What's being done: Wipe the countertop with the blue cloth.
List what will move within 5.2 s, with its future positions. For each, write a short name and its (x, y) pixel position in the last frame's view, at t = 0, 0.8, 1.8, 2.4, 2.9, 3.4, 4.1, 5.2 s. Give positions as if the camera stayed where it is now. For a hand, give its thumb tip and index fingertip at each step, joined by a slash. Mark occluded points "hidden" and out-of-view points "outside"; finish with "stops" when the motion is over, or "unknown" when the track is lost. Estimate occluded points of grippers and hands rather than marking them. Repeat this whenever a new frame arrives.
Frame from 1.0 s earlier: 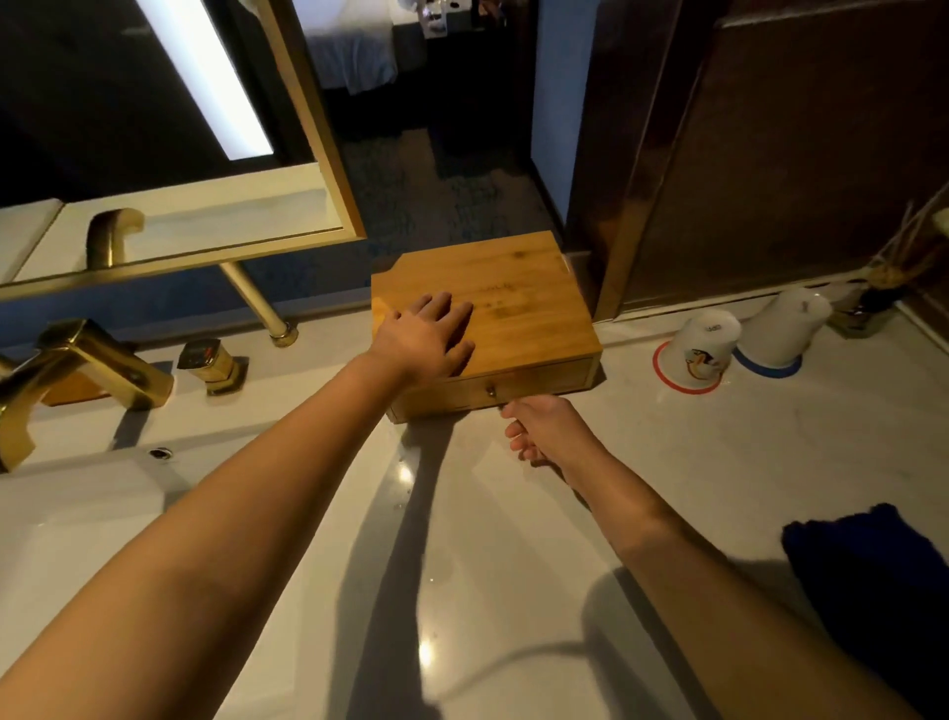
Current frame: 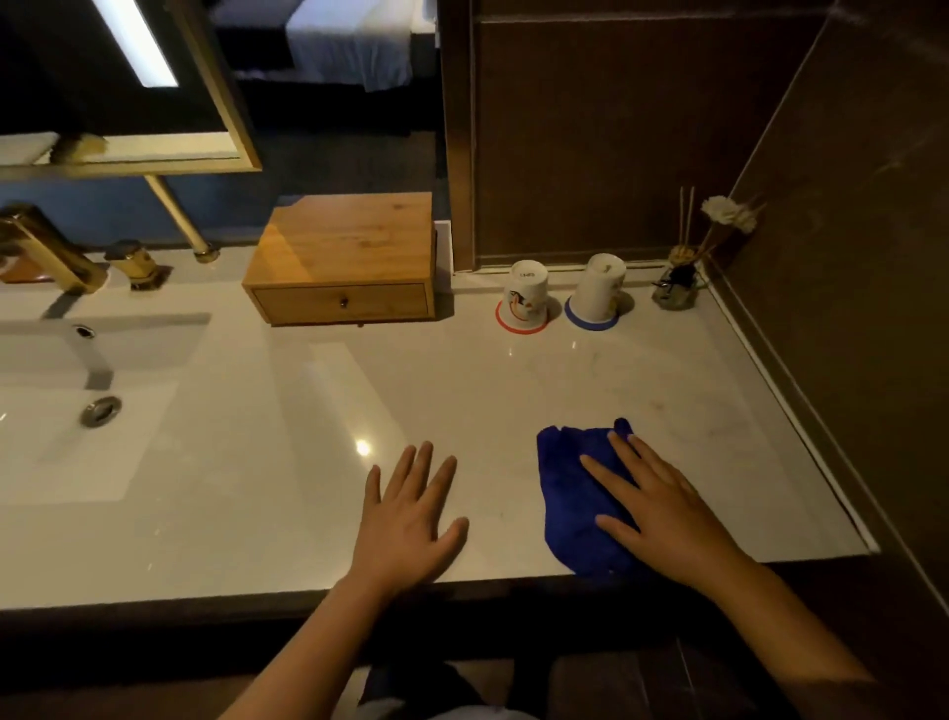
blue cloth: (586, 497) (560, 499) (320, 515) (243, 544) (273, 535) (152, 547) (107, 539) (159, 488)
left hand: (463, 511)/(451, 448) (466, 497)/(452, 439) outside/(10, 484) outside/(25, 488) outside/(25, 488) outside/(28, 488) outside/(24, 490) (0, 503)/(40, 468)
right hand: (592, 511)/(584, 448) (572, 489)/(557, 466) (307, 535)/(298, 504) (210, 569)/(236, 532) (240, 523)/(292, 480) (91, 527)/(156, 479) (59, 504)/(98, 481) (104, 475)/(127, 435)

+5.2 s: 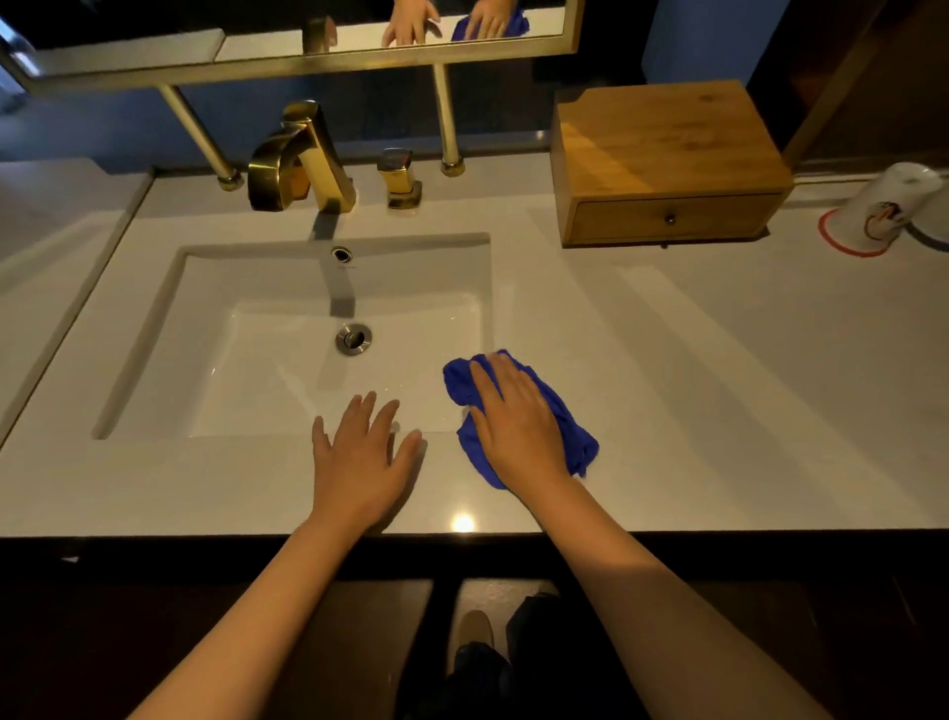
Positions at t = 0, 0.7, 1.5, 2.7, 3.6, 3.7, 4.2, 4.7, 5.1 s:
blue cloth: (516, 419) (668, 353) (611, 298) (513, 409) (558, 379) (607, 395) (940, 446) outside outside
left hand: (413, 430)/(394, 395) (444, 410)/(422, 391) (443, 407)/(429, 399) (436, 416)/(424, 402) (509, 430)/(496, 384) (541, 431)/(529, 384) (691, 452)/(643, 394) (702, 459)/(643, 403) (702, 458)/(643, 402)
right hand: (476, 404)/(480, 364) (640, 316)/(662, 288) (599, 254)/(629, 239) (499, 421)/(473, 366) (560, 395)/(542, 346) (608, 409)/(593, 354) outside/(921, 403) outside outside

